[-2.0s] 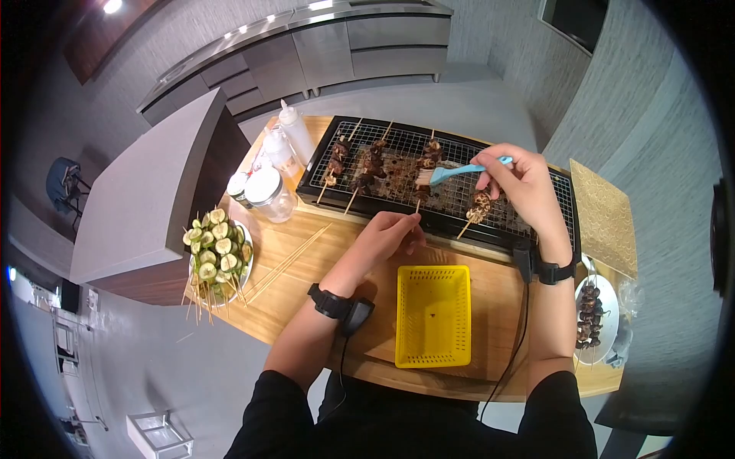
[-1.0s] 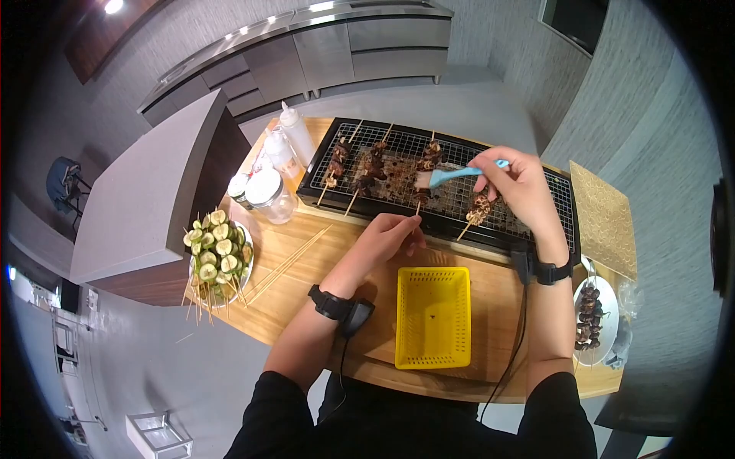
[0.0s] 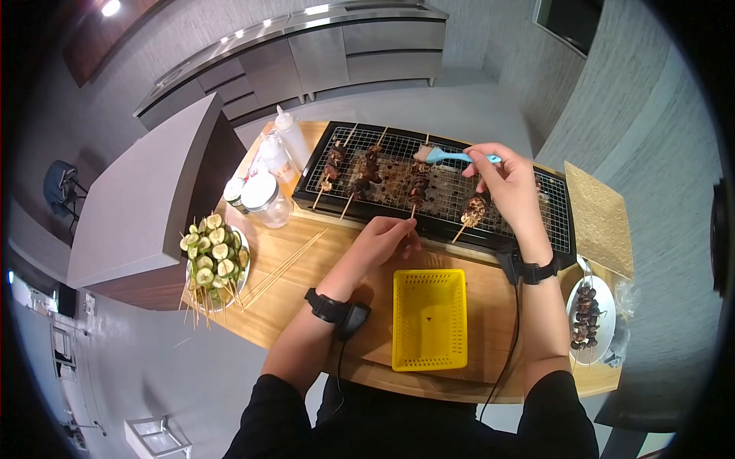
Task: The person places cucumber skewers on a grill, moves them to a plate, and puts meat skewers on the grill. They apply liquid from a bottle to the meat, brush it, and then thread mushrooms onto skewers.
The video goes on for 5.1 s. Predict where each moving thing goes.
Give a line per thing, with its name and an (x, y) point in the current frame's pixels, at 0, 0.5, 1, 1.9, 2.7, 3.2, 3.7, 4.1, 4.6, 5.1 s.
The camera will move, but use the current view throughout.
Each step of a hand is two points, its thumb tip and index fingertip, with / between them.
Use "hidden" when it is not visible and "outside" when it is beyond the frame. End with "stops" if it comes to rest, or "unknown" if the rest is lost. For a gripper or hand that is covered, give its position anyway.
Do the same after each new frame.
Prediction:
light blue basting brush: (457, 156) (459, 154) (521, 144) (566, 186) (556, 196) (539, 194) (541, 180) (535, 186) (536, 194) (537, 202)
grilled meat skewer: (477, 207) (477, 207) (477, 207) (488, 199) (491, 192) (491, 194) stops
left hand: (414, 219)/(416, 245) (414, 219)/(415, 244) (416, 224)/(403, 251) (470, 230)/(453, 226) (487, 224)/(467, 233) unknown
right hand: (474, 157)/(466, 154) (476, 154)/(469, 151) (545, 145)/(537, 143) (577, 182)/(572, 181) (566, 190)/(561, 192) (550, 191)/(545, 192) (549, 184)/(545, 183) (547, 181)/(543, 180) (545, 192)/(542, 194) (549, 195)/(545, 197)

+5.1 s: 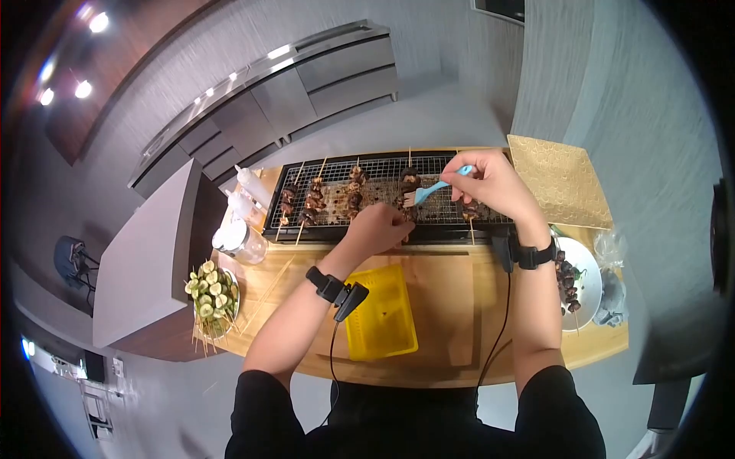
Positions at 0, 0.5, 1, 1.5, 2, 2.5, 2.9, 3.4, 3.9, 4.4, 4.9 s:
light blue basting brush: (439, 185) (455, 154) (445, 185) (441, 167) (452, 149) (503, 178) (503, 179) (491, 181) (489, 172) (490, 161) (497, 156)
left hand: (411, 226)/(399, 237) (413, 216)/(410, 233) (415, 222)/(409, 239) (418, 223)/(406, 243) (431, 235)/(411, 253) (481, 239)/(477, 241) (468, 226)/(472, 225) (466, 233)/(473, 232) stops
right hand: (448, 174)/(447, 177) (468, 143)/(464, 145) (454, 173)/(454, 177) (450, 159)/(446, 162) (463, 143)/(459, 143) (515, 165)/(513, 169) (512, 170)/(510, 175) (500, 171)/(499, 177) (498, 159)/(497, 163) (500, 152)/(498, 154) (508, 148)/(504, 148)

